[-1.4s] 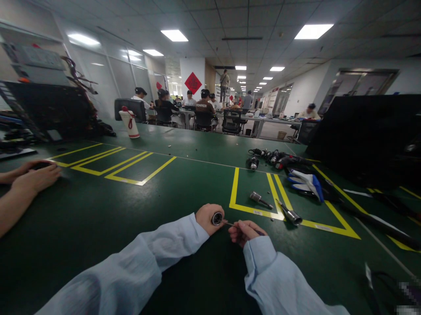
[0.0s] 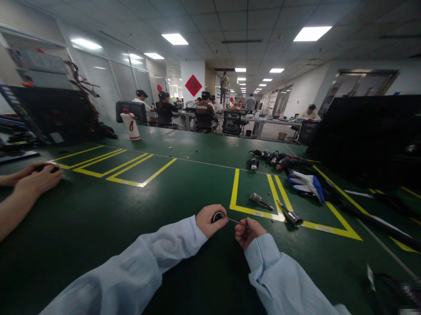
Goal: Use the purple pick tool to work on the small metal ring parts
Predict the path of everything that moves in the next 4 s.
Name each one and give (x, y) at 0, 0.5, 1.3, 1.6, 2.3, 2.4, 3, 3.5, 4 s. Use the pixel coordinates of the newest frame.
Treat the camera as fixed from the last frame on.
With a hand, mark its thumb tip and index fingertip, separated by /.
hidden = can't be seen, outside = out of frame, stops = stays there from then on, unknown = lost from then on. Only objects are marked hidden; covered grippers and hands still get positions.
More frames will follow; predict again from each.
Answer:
purple pick tool: (242, 224) (244, 221) (242, 222) (242, 221) (238, 224) (237, 224) (234, 226) (234, 237) (237, 252)
hollow metal cylinder housing: (218, 217) (214, 226) (186, 230) (189, 231) (215, 274) (215, 272) (213, 279) (209, 267) (204, 254)
left hand: (228, 220)/(226, 220) (223, 225)/(221, 231) (194, 215)/(194, 228) (194, 217)/(198, 226) (219, 285)/(223, 265) (219, 288)/(224, 264) (209, 289)/(222, 266) (223, 274)/(224, 277) (211, 272)/(218, 245)
right hand: (245, 217)/(243, 222) (247, 215)/(246, 220) (245, 215)/(244, 221) (244, 215)/(244, 220) (242, 217)/(241, 223) (242, 218)/(241, 223) (236, 223)/(232, 225) (225, 233)/(222, 235) (219, 243)/(217, 245)

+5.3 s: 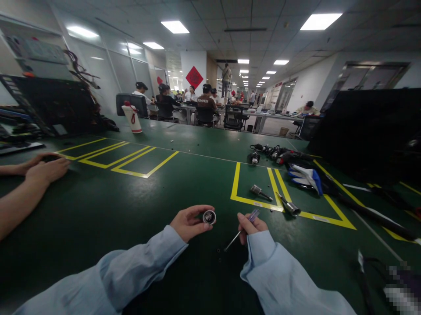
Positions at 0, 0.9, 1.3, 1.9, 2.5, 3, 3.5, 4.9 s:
purple pick tool: (243, 229) (235, 244) (234, 247) (234, 248) (243, 246) (239, 238) (242, 229) (244, 236)
hollow metal cylinder housing: (209, 217) (208, 226) (207, 227) (207, 228) (206, 228) (207, 229) (211, 224) (207, 225)
left hand: (211, 228)/(212, 210) (210, 227)/(212, 216) (208, 228)/(211, 218) (209, 228)/(212, 219) (208, 228)/(210, 220) (210, 228)/(212, 220) (211, 226)/(213, 213) (210, 224)/(212, 215)
right hand: (238, 212)/(240, 229) (224, 240)/(220, 245) (222, 243)/(220, 248) (222, 246)/(218, 250) (230, 239)/(228, 252) (228, 231)/(230, 246) (238, 220)/(234, 232) (231, 228)/(234, 249)

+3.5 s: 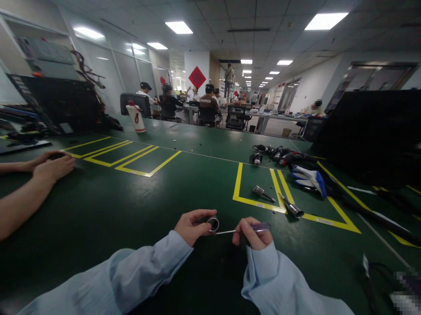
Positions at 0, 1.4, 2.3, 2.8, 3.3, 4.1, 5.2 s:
purple pick tool: (245, 229) (246, 236) (242, 235) (237, 245) (233, 250) (234, 255) (275, 203)
hollow metal cylinder housing: (212, 224) (209, 225) (211, 223) (211, 227) (209, 226) (210, 228) (218, 204)
left hand: (213, 227)/(215, 213) (212, 224)/(214, 215) (212, 226)/(214, 214) (213, 226)/(215, 217) (211, 225)/(215, 217) (211, 226)/(216, 217) (220, 208)/(223, 195)
right hand: (240, 221)/(236, 233) (233, 229)/(236, 250) (235, 230)/(228, 237) (227, 241)/(220, 242) (225, 246)/(217, 246) (225, 250)/(216, 249) (265, 194)/(262, 190)

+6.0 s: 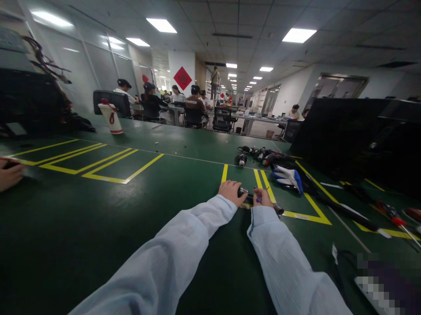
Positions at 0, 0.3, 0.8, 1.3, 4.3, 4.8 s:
hollow metal cylinder housing: (242, 192) (243, 192) (238, 191) (213, 200) (223, 222) (223, 222)
metal socket with thin shaft: (250, 196) (249, 196) (248, 192) (226, 192) (225, 186) (225, 186)
tapered shiny metal socket: (278, 210) (278, 210) (278, 210) (278, 210) (266, 207) (282, 214)
left hand: (246, 194)/(242, 185) (247, 196)/(243, 189) (244, 196)/(240, 188) (218, 203)/(214, 196) (231, 233)/(229, 220) (232, 233)/(230, 220)
right hand: (255, 195)/(253, 191) (253, 191)/(252, 188) (253, 186)/(253, 186) (247, 194)/(246, 194) (269, 192)/(268, 189) (277, 200)/(283, 202)

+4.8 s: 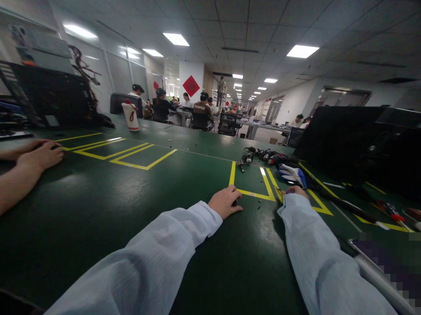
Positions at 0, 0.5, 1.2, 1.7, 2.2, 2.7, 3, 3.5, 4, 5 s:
purple pick tool: hidden hidden (248, 208) (271, 201) (237, 224) (253, 221) (253, 223) (250, 221) (246, 228) (249, 231)
hollow metal cylinder housing: (235, 201) (235, 203) (225, 198) (199, 199) (202, 199) (205, 204) (214, 209) (216, 212) stops
small metal ring: hidden hidden hidden hidden hidden (224, 232) (224, 232) (226, 232) (218, 214) hidden
left hand: (242, 210)/(241, 200) (242, 210)/(242, 199) (237, 201)/(233, 197) (208, 205)/(205, 193) (210, 205)/(211, 193) (207, 210)/(211, 193) (214, 214)/(217, 199) (215, 218)/(220, 203) (217, 218)/(219, 204) (212, 217)/(216, 205)
right hand: (282, 189)/(288, 191) (252, 185)/(255, 182) (240, 210)/(241, 207) (266, 200)/(268, 202) (228, 228)/(229, 221) (244, 209)/(238, 221) (242, 208)/(241, 227) (239, 205)/(240, 222) (238, 220)/(230, 226) (239, 217)/(235, 238)

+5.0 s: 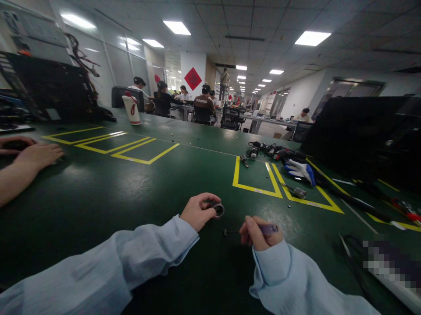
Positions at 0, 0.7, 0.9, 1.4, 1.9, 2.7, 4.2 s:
purple pick tool: (257, 230) (252, 218) (250, 225) (252, 228) (253, 221) (259, 218) (242, 232)
small metal ring: (225, 234) (225, 234) (225, 234) (225, 234) (225, 234) (229, 227) hidden
right hand: (245, 215)/(241, 237) (235, 204)/(238, 222) (236, 212)/(236, 227) (242, 214)/(235, 230) (238, 206)/(238, 225) (244, 204)/(243, 219) (231, 226)/(222, 227)

